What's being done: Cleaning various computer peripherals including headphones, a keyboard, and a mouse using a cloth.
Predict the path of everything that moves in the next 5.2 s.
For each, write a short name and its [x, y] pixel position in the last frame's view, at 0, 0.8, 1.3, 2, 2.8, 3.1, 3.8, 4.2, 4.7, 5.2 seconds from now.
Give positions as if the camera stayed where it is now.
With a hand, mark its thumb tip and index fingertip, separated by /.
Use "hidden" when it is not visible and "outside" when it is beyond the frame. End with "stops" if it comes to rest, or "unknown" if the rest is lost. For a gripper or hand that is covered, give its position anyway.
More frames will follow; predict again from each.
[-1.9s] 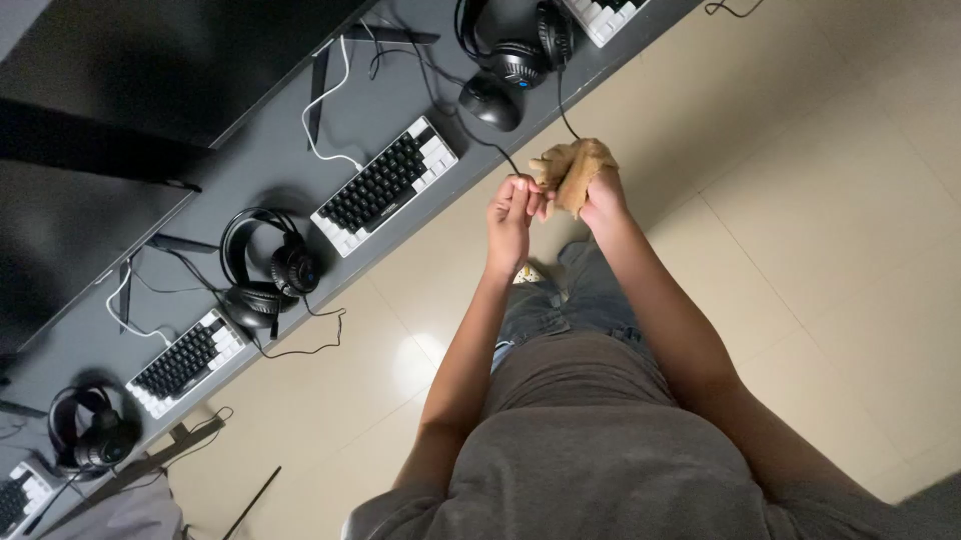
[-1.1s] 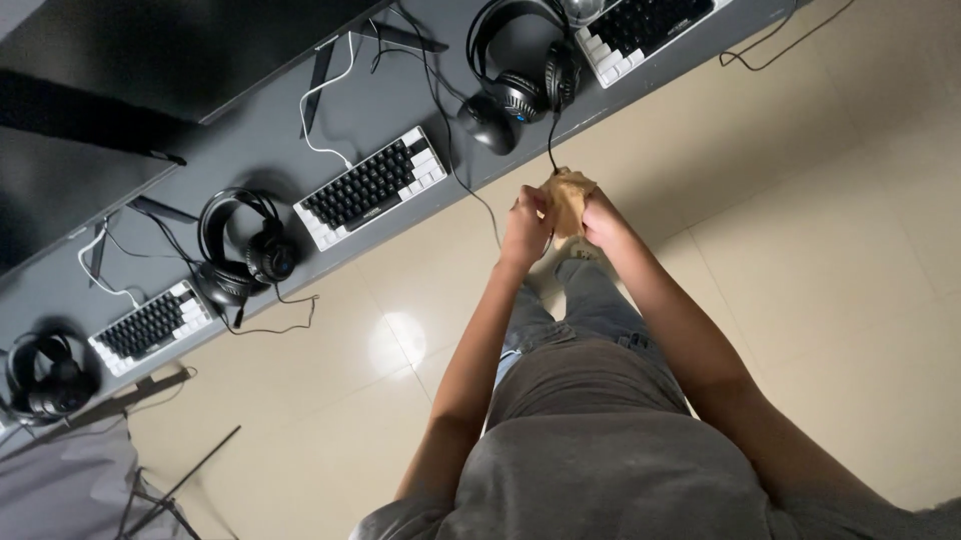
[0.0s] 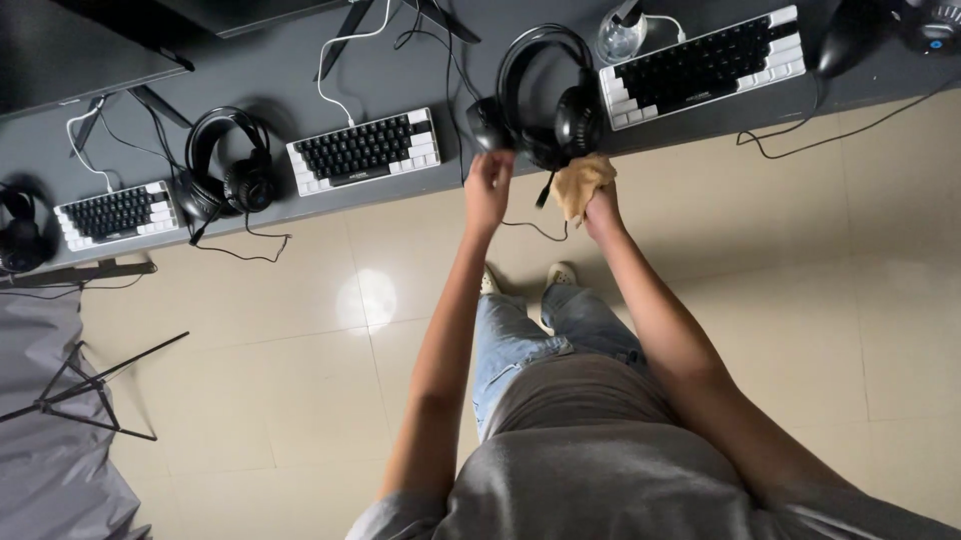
tan cleaning cloth: [581, 185] [586, 173] [595, 219] [554, 153] [580, 171] [585, 133] [611, 214] [642, 174] [589, 199] [590, 165]
black headset with microphone: [550, 98] [488, 106] [431, 88] [474, 109] [536, 120] [547, 201] [518, 156] [549, 118] [515, 92] [598, 129]
left hand: [508, 161]/[509, 159] [531, 103]/[512, 66] [416, 62]/[414, 38] [494, 115]/[542, 103] [541, 148]/[559, 163] [574, 207]/[555, 192] [441, 151]/[469, 168] [481, 150]/[502, 125] [468, 130]/[458, 99] [551, 179]/[529, 144]
right hand: [581, 168]/[579, 159] [569, 155]/[564, 148] [543, 189]/[540, 170] [528, 166]/[535, 120] [548, 177]/[560, 154] [575, 113]/[577, 83] [599, 170]/[561, 149] [648, 113]/[614, 109] [582, 130]/[582, 104] [537, 148]/[531, 131]

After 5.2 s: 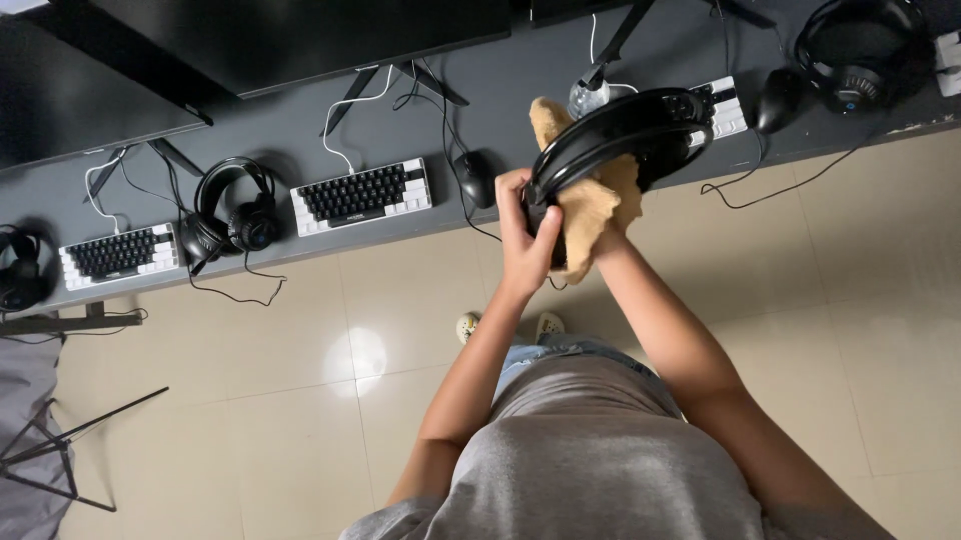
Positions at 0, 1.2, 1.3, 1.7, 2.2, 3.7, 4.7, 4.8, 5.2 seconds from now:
tan cleaning cloth: [593, 198] [584, 192] [593, 185] [617, 221] [660, 150] [585, 227] [663, 216] [646, 210] [644, 210]
black headset with microphone: [608, 158] [563, 111] [556, 110] [539, 185] [499, 169] [617, 160] [612, 207] [618, 204] [621, 214]
left hand: [558, 208]/[538, 176] [492, 177]/[508, 151] [496, 179]/[510, 152] [489, 193]/[534, 186] [462, 193]/[495, 170] [534, 163]/[552, 147] [600, 220]/[573, 200] [603, 220]/[578, 201] [612, 241]/[598, 203]
right hand: [544, 182]/[537, 167] [559, 199]/[552, 172] [570, 191]/[558, 167] [615, 164]/[578, 154] [662, 149]/[634, 129] [546, 243]/[578, 195] [611, 230]/[642, 205] [603, 229]/[618, 208] [615, 230]/[623, 198]

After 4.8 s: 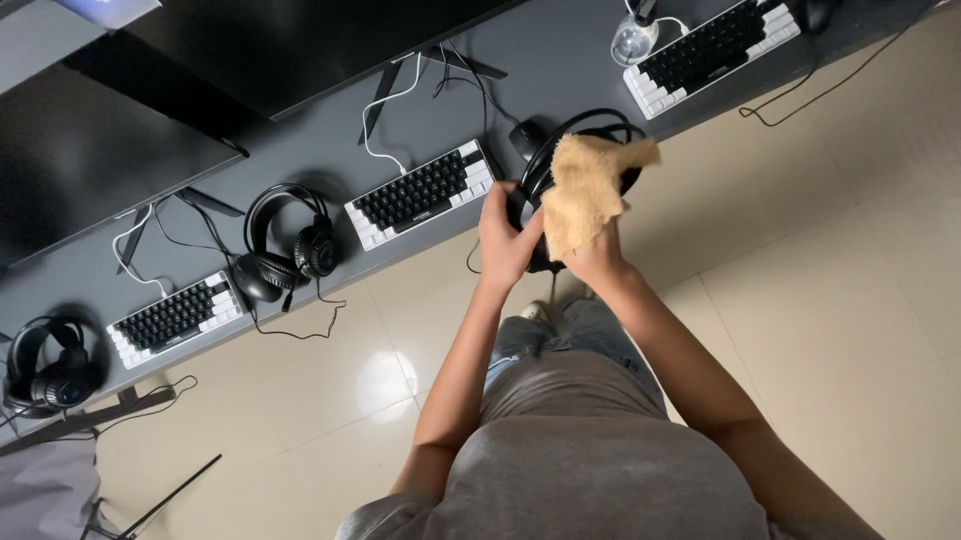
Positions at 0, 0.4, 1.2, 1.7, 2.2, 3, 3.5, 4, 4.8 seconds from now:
tan cleaning cloth: [587, 187] [587, 187] [586, 179] [587, 204] [580, 208] [587, 228] [560, 202] [535, 184] [545, 187]
black headset with microphone: [559, 187] [563, 198] [552, 213] [554, 219] [537, 211] [528, 205] [509, 194] [491, 187] [470, 173]
left hand: [548, 208]/[520, 194] [562, 226]/[538, 193] [553, 247]/[531, 227] [560, 235]/[545, 210] [534, 238]/[518, 209] [495, 205]/[487, 191] [495, 204]/[474, 206] [489, 213]/[455, 216] [474, 197]/[444, 191]
right hand: [551, 216]/[558, 193] [564, 213]/[562, 181] [575, 190]/[578, 166] [564, 212]/[572, 193] [571, 215]/[580, 192] [584, 210]/[571, 208] [552, 178]/[549, 180] [522, 165]/[530, 170] [550, 171]/[555, 176]

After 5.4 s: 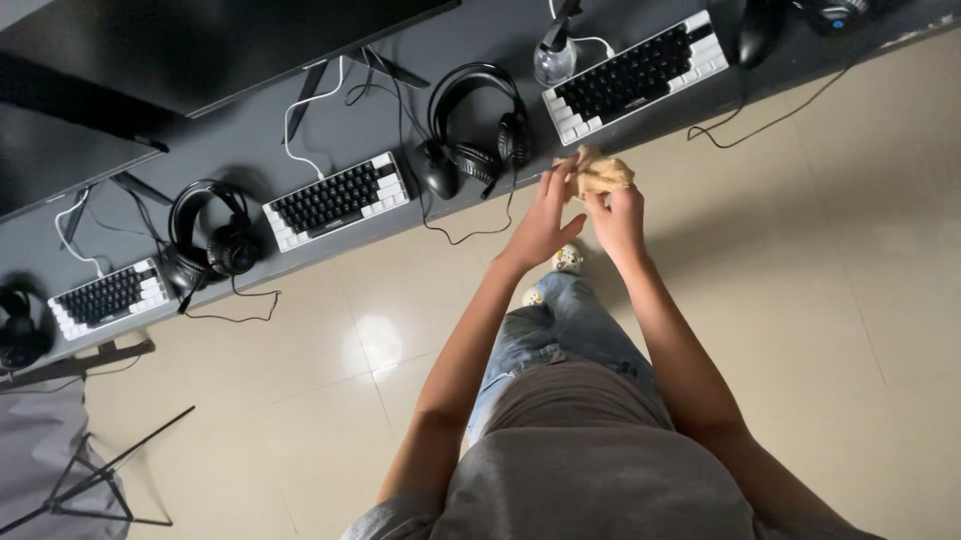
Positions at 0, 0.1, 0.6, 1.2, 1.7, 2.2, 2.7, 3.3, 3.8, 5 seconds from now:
tan cleaning cloth: [595, 175] [597, 184] [606, 224] [655, 137] [608, 105] [612, 84] [566, 53] [566, 53] [581, 139] [566, 88]
left hand: [586, 222]/[580, 158] [580, 209]/[569, 161] [585, 174]/[599, 170] [602, 88]/[608, 80] [558, 26]/outside [594, 27]/[579, 38] [590, 91]/[587, 94] [584, 112]/[581, 85] [579, 62]/[574, 51] [536, 15]/[537, 3]
right hand: [587, 187]/[588, 169] [585, 189]/[588, 178] [616, 212]/[612, 190] [666, 124]/[636, 112] [611, 122]/[608, 97] [639, 57]/[615, 58] outside/[560, 0] [578, 8]/[565, 19] [566, 128]/[560, 129] [550, 78]/[551, 74]

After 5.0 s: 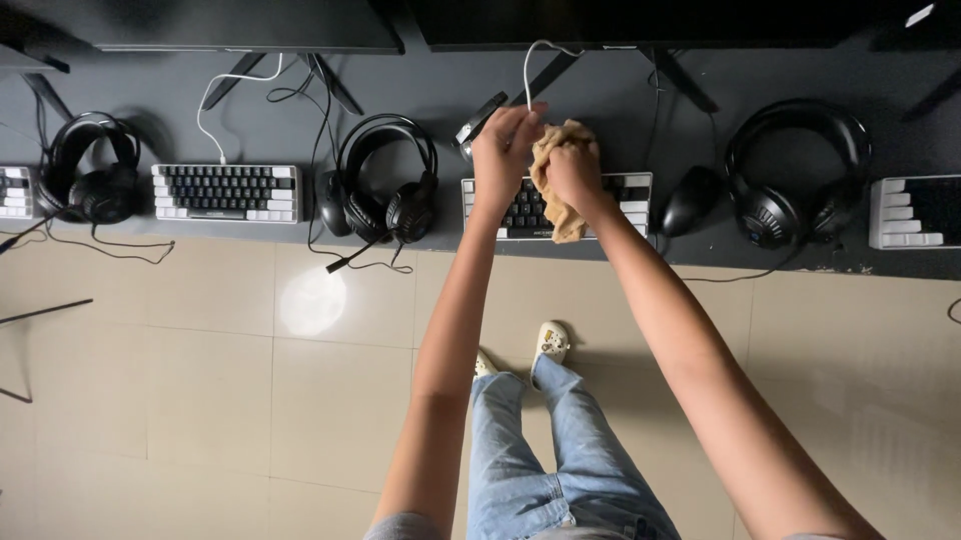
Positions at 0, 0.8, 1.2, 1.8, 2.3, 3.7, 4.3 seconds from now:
tan cleaning cloth: [559, 177] [585, 204] [623, 236] [604, 227] [622, 185] [550, 242] [548, 235]
black and white keyboard: [556, 206] [567, 218] [561, 250] [592, 263] [596, 220] [558, 243] [562, 243]
left hand: [533, 117]/[539, 104] [492, 236]/[470, 214] [510, 274]/[481, 247] [589, 262]/[564, 225] [561, 202]/[596, 182] [525, 203]/[547, 201] [508, 202]/[542, 196]
right hand: [546, 161]/[549, 157] [582, 214]/[589, 191] [607, 262]/[614, 238] [616, 222]/[600, 197] [579, 216]/[594, 199] [507, 286]/[521, 255] [528, 247]/[525, 221]

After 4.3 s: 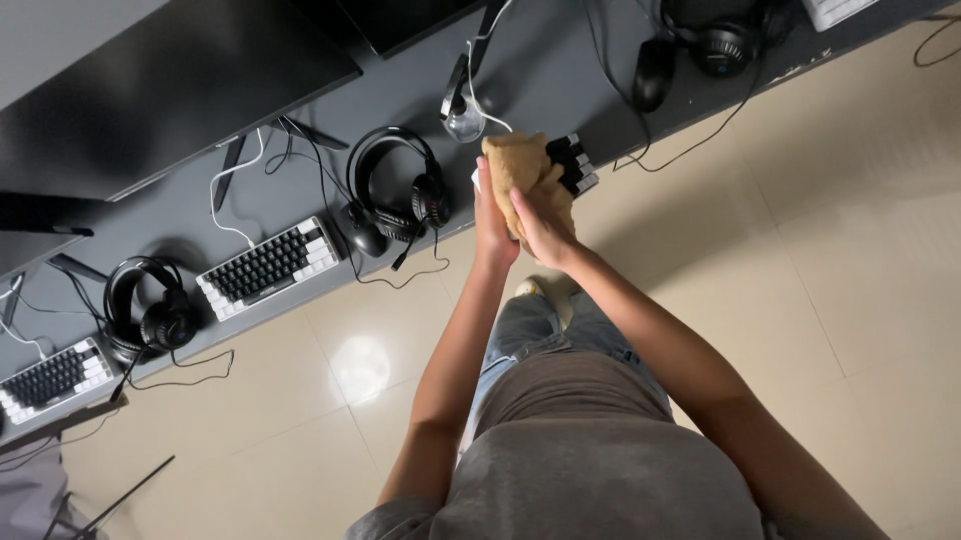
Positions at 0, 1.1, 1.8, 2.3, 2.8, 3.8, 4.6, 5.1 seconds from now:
tan cleaning cloth: [524, 177] [568, 153] [538, 160] [536, 175] [551, 165] [565, 138] [544, 168] [568, 135]
black and white keyboard: [538, 175] [542, 188] [538, 188] [546, 178] [553, 183] [539, 181] [546, 175] [522, 192]
left hand: [478, 164]/[504, 150] [479, 182]/[505, 173] [482, 181]/[506, 173] [481, 185]/[513, 170] [485, 185]/[521, 166] [472, 188]/[497, 176] [468, 176]/[506, 168] [444, 215]/[478, 196]
right hand: [511, 192]/[500, 178] [570, 164]/[571, 153] [584, 168]/[553, 158] [534, 217]/[507, 207] [520, 202]/[517, 162] [565, 141]/[586, 123] [529, 222]/[558, 179] [579, 141]/[610, 119]

